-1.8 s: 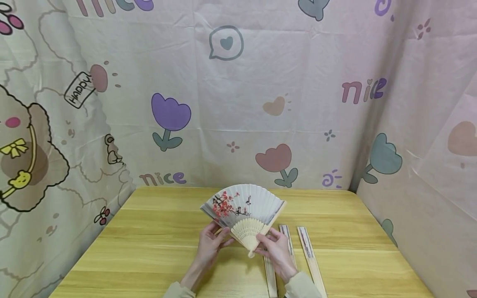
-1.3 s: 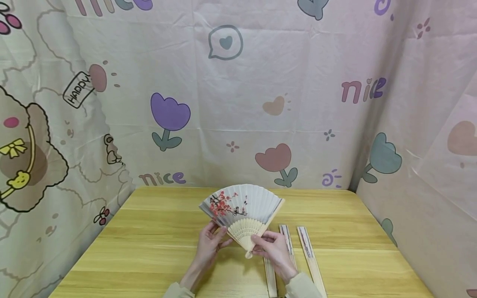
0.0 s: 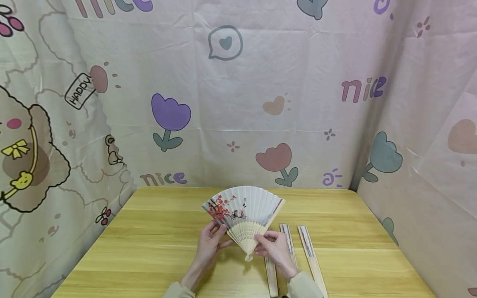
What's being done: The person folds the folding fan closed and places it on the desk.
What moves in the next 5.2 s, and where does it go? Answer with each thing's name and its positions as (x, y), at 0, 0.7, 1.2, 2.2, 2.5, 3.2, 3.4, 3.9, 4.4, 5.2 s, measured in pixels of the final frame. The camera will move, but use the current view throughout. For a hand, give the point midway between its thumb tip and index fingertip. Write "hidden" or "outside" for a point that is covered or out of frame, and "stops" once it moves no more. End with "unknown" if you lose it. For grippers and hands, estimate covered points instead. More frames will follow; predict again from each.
folding fan with red blossom print: (244, 218) (243, 220) (244, 220) (242, 222) (241, 222) (240, 225) (240, 226) (239, 225) (238, 226) (237, 228)
right hand: (250, 241) (249, 240) (249, 239) (246, 243) (245, 245) (243, 248) (244, 248) (243, 250) (243, 252) (241, 264)

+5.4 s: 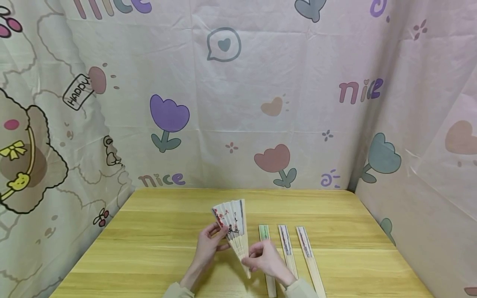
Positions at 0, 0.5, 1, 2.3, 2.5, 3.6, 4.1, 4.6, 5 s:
folding fan with red blossom print: (234, 231) (234, 233) (233, 235) (233, 238) (233, 239) (234, 243) (233, 245) (236, 248) (239, 251)
right hand: (240, 268) (239, 270) (238, 272) (237, 274) (238, 275) (238, 276) (235, 277) (234, 273) (238, 276)

